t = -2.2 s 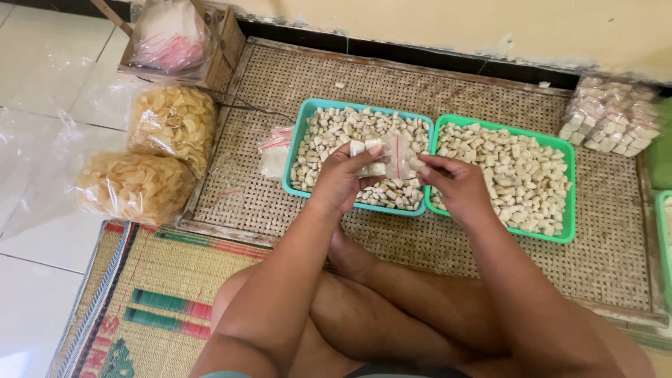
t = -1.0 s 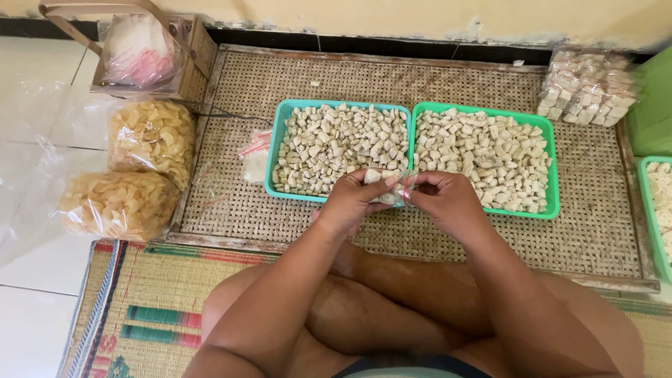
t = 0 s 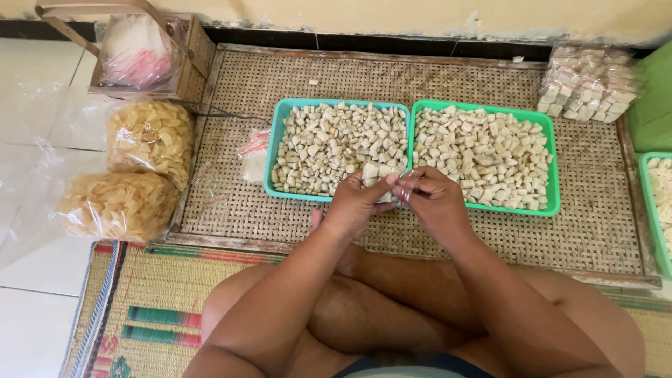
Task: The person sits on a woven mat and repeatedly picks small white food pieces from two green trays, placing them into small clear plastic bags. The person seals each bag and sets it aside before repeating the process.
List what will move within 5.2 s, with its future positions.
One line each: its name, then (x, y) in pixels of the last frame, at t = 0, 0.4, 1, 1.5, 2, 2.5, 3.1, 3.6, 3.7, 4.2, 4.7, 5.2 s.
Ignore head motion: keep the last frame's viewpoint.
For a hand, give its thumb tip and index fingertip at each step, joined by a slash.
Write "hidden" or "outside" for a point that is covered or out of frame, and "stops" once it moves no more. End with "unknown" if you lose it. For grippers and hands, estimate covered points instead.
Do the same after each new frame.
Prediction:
small clear zip bag with red stripe: (383, 182) (384, 183) (375, 180) (337, 145) (339, 150) (351, 161) (372, 180) stops
small white food piece: hidden hidden hidden hidden hidden (388, 164) (394, 183) hidden hidden hidden hidden hidden
left hand: (392, 174)/(388, 174) (381, 167)/(385, 172) (374, 163)/(380, 164) (326, 136)/(332, 130) (333, 139)/(336, 136) (351, 145)/(352, 145) (376, 166)/(375, 166) (377, 168)/(376, 169) (378, 169)/(377, 169) (383, 175)/(378, 168) (385, 176)/(377, 168) (385, 179)/(378, 167)
right hand: (392, 190)/(395, 184) (395, 190)/(395, 179) (393, 190)/(392, 166) (403, 167)/(398, 158) (363, 186)/(361, 181) (394, 165)/(393, 159) (394, 184)/(396, 174) (395, 190)/(391, 184) (394, 187)/(393, 180) (394, 177)/(395, 170) (396, 179)/(398, 173) (394, 180)/(393, 176)

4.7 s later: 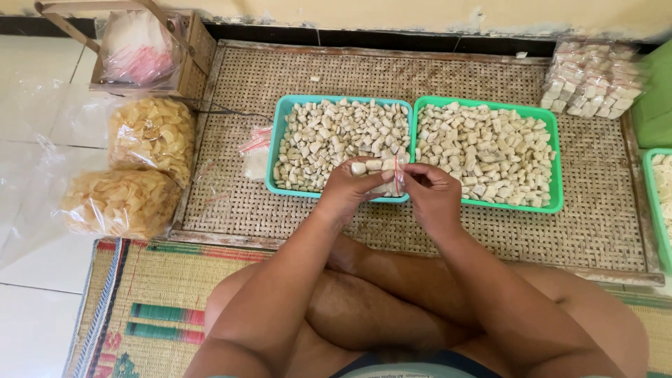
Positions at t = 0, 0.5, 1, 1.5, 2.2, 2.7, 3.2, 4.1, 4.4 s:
small clear zip bag with red stripe: (378, 175) (377, 176) (376, 176) (369, 171) (354, 157) (287, 128) (289, 131) (312, 138) (298, 134)
left hand: (389, 172)/(380, 165) (390, 176)/(382, 164) (387, 175)/(378, 163) (378, 167)/(370, 159) (366, 155)/(357, 147) (293, 124)/(283, 123) (297, 124)/(285, 122) (321, 132)/(313, 129) (307, 129)/(296, 126)
right hand: (400, 175)/(402, 169) (399, 176)/(398, 172) (398, 177)/(396, 169) (406, 174)/(397, 168) (385, 177)/(382, 171) (385, 172)/(387, 159) (347, 151)/(346, 142) (370, 140)/(372, 137) (370, 143)/(372, 134)

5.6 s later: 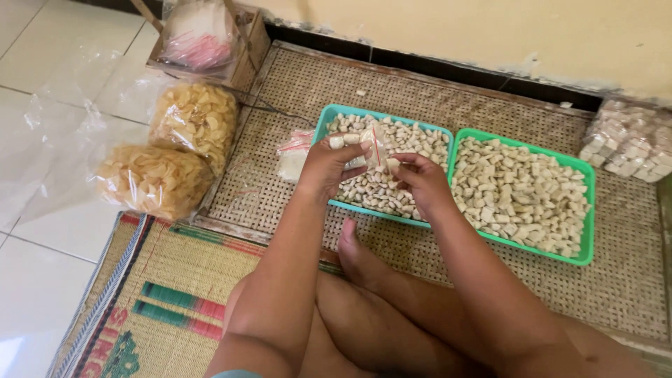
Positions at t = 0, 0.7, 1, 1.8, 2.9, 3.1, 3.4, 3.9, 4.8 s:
small clear zip bag with red stripe: (359, 147) (399, 183) (403, 185) (406, 187) (427, 212) (430, 214) (438, 215) (556, 234) (666, 182)
small white food piece: (392, 164) (423, 187) hidden hidden hidden hidden hidden hidden hidden
left hand: (372, 143)/(360, 140) (418, 180)/(405, 173) (422, 183)/(410, 176) (422, 178)/(414, 176) (439, 193)/(436, 192) (441, 194)/(437, 192) (445, 195)/(443, 193) (425, 203)/(420, 199) unknown
right hand: (392, 169)/(396, 157) (422, 192)/(428, 182) (424, 193)/(426, 185) (426, 201)/(429, 191) (442, 205)/(444, 192) (437, 196)/(440, 193) (457, 197)/(454, 199) (584, 225)/(578, 224) outside/(667, 184)

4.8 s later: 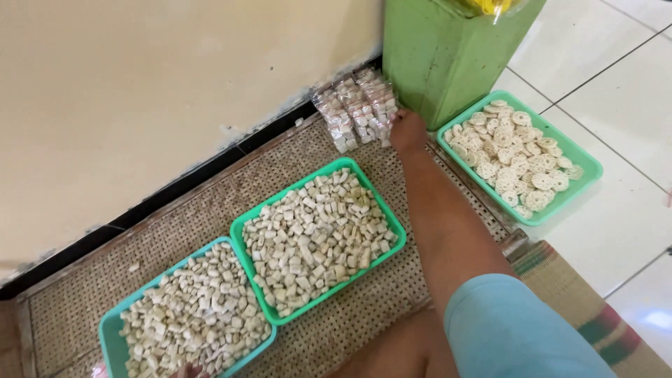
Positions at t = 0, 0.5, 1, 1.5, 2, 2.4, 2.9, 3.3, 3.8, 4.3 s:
small clear zip bag with red stripe: (391, 121) (383, 115) (370, 149) stops
right hand: (396, 115)/(394, 119) (389, 102)/(390, 102) (381, 181)/(383, 181) (262, 338)/(256, 328) (245, 348)/(243, 324) (274, 339)/(268, 319) (291, 342)/(289, 324) (293, 342)/(289, 325) (292, 343)/(287, 328) (290, 346)/(284, 332)

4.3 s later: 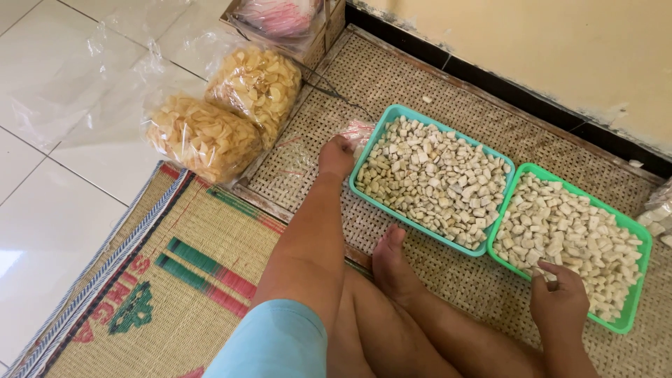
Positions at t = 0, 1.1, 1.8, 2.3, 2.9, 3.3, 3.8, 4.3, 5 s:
small clear zip bag with red stripe: (353, 139) (555, 242) (542, 245) (543, 246) (529, 255) (519, 258) (494, 276) (508, 260) (507, 259)
left hand: (349, 150)/(350, 145) (575, 229)/(565, 236) (552, 226)/(546, 230) (562, 239)/(552, 239) (539, 256)/(527, 246) (526, 253)/(523, 253) (510, 250)/(498, 260) (508, 282)/(510, 236) (496, 277)/(505, 245)
right hand: (540, 276)/(540, 265) (593, 238)/(570, 240) (559, 244)/(555, 243) (552, 246)/(551, 249) (557, 255)/(558, 245) (542, 263)/(530, 256) (525, 280)/(514, 264) (523, 265)/(511, 245) (532, 286)/(520, 248)

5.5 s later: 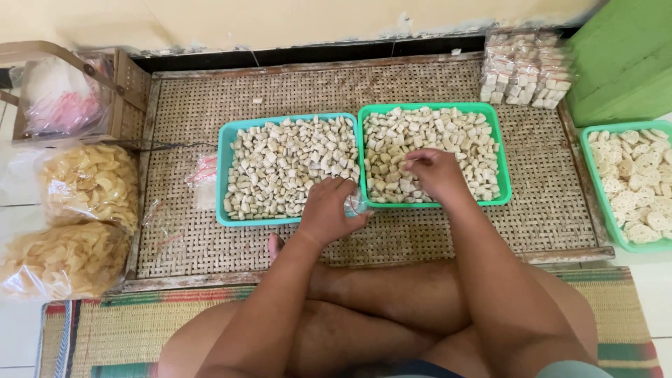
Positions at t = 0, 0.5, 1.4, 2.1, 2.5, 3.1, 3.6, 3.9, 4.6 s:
small clear zip bag with red stripe: (355, 205) (357, 207) (351, 198) (359, 201) (356, 197) (355, 200) (355, 203) (352, 201) (345, 179)
small white food piece: hidden hidden (395, 151) (378, 180) (366, 200) (359, 199) hidden hidden hidden
left hand: (368, 218)/(354, 197) (370, 219)/(355, 202) (366, 206)/(351, 189) (374, 220)/(363, 187) (364, 197)/(361, 194) (364, 196)/(363, 194) (358, 192)/(357, 197) (354, 199)/(353, 199) (341, 182)/(342, 179)
right hand: (404, 167)/(401, 159) (397, 173)/(404, 170) (400, 152)/(400, 146) (368, 209)/(361, 203) (378, 201)/(373, 193) (357, 205)/(358, 209) (361, 212)/(355, 215) (369, 212)/(367, 222) (431, 166)/(426, 160)

